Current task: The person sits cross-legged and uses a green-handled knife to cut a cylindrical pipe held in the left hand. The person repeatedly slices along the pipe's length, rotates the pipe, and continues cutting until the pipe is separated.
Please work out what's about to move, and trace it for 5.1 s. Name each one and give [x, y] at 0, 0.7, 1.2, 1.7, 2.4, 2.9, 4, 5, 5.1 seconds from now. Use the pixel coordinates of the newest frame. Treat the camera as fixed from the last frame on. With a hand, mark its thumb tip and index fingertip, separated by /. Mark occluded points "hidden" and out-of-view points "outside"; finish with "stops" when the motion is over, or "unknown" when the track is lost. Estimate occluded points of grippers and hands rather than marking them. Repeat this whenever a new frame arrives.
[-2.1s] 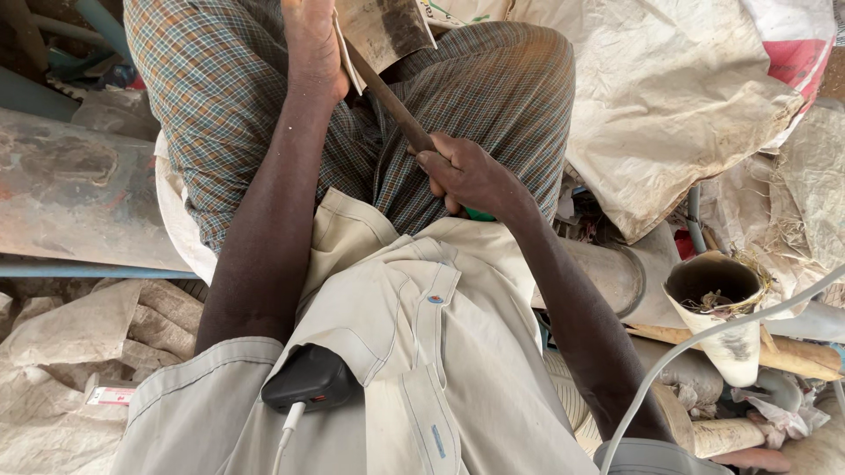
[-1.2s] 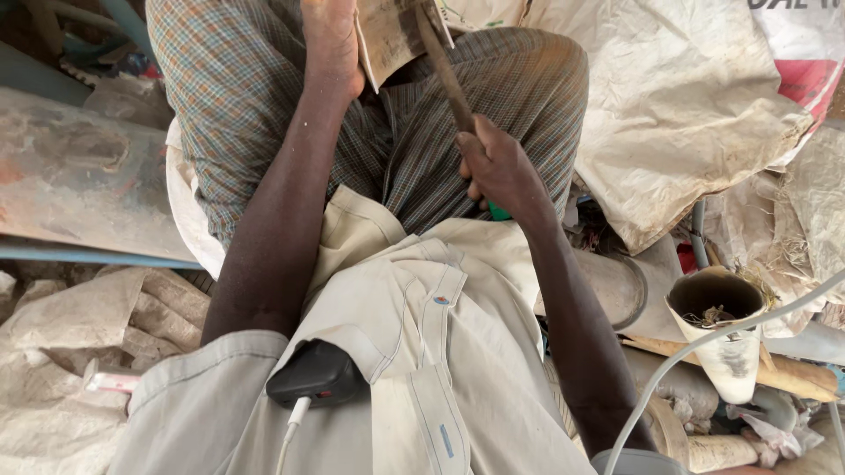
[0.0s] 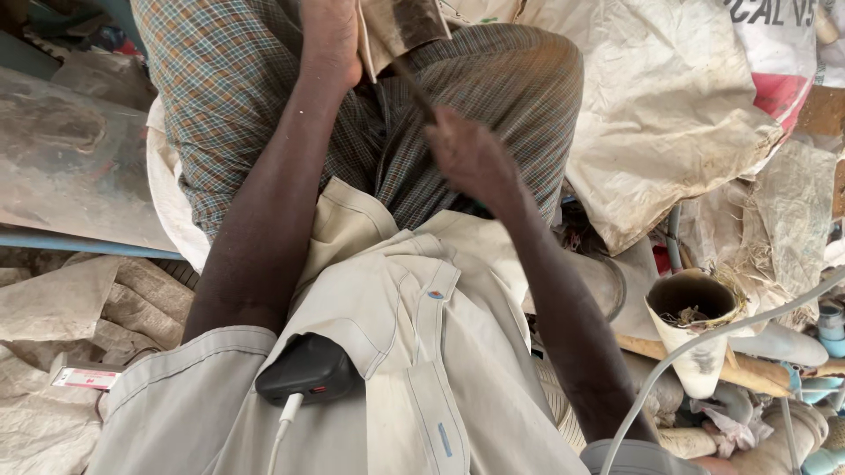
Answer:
green-handled knife: [425, 108] [427, 110] [432, 121] [450, 124] [443, 125] [441, 98] [439, 103] [433, 113] [426, 100]
dirty cut-open pipe piece: [399, 24] [400, 25] [407, 33] [402, 29] [409, 31] [433, 47] [421, 33] [412, 29] [413, 34]
left hand: outside outside outside/[366, 1] outside outside [386, 0]/[388, 3] outside/[379, 8] stops
right hand: [436, 128]/[437, 123] [432, 131]/[432, 127] [433, 141]/[430, 123] [459, 152]/[464, 122] [448, 163]/[457, 123] [439, 137]/[451, 92] [443, 154]/[449, 109] [435, 151]/[444, 107] [435, 147]/[442, 101]

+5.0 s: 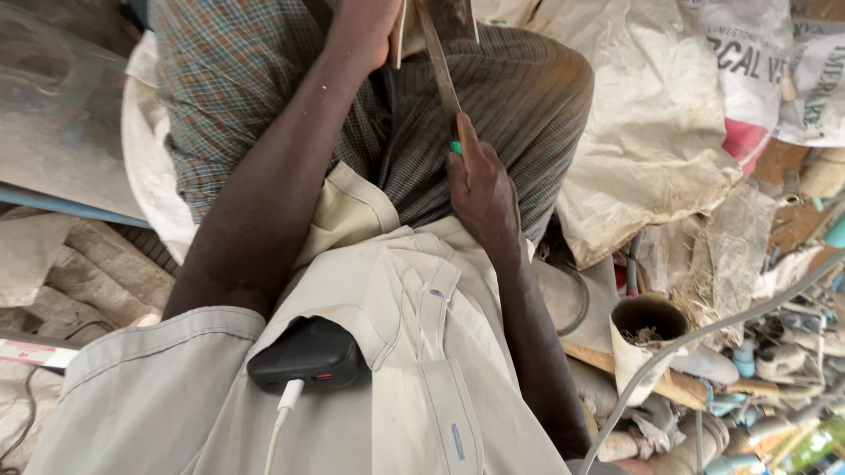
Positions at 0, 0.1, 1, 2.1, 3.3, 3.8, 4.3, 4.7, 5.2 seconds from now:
green-handled knife: [452, 110] [447, 96] [448, 92] [449, 110] [447, 108] [442, 74] [436, 116] [432, 120] [453, 111]
right hand: [448, 149]/[463, 106] [449, 145]/[463, 99] [451, 141]/[464, 96] [452, 158]/[465, 112] [453, 158]/[464, 116] [441, 128]/[457, 83] [440, 144]/[456, 103] [440, 144]/[458, 107] [451, 154]/[464, 121]

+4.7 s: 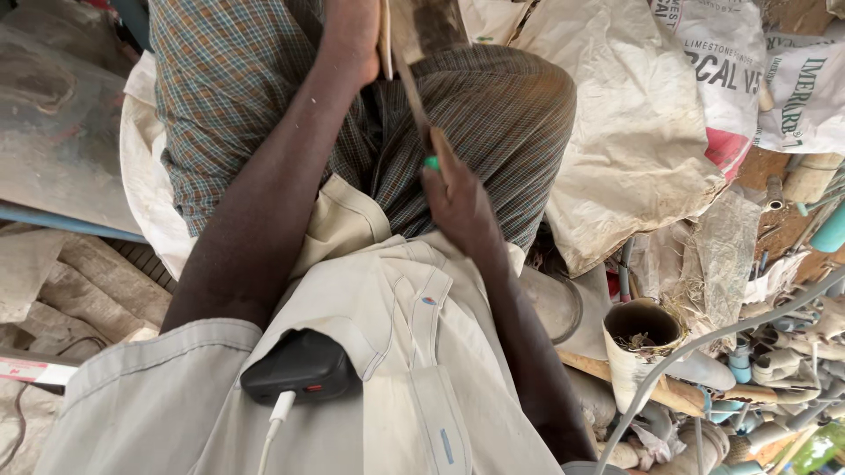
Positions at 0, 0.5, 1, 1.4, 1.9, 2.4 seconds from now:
green-handled knife: [424, 128] [445, 119] [443, 123] [466, 128] [471, 127] [512, 151]
dirty cut-open pipe piece: [422, 24] [431, 22] [427, 34] [431, 31] [446, 36] [501, 73]
left hand: outside outside outside outside outside [494, 26]/[490, 20]
right hand: [432, 152]/[449, 116] [443, 161]/[455, 129] [437, 170]/[456, 126] [460, 168]/[476, 128] [463, 170]/[480, 128] [505, 193]/[520, 154]

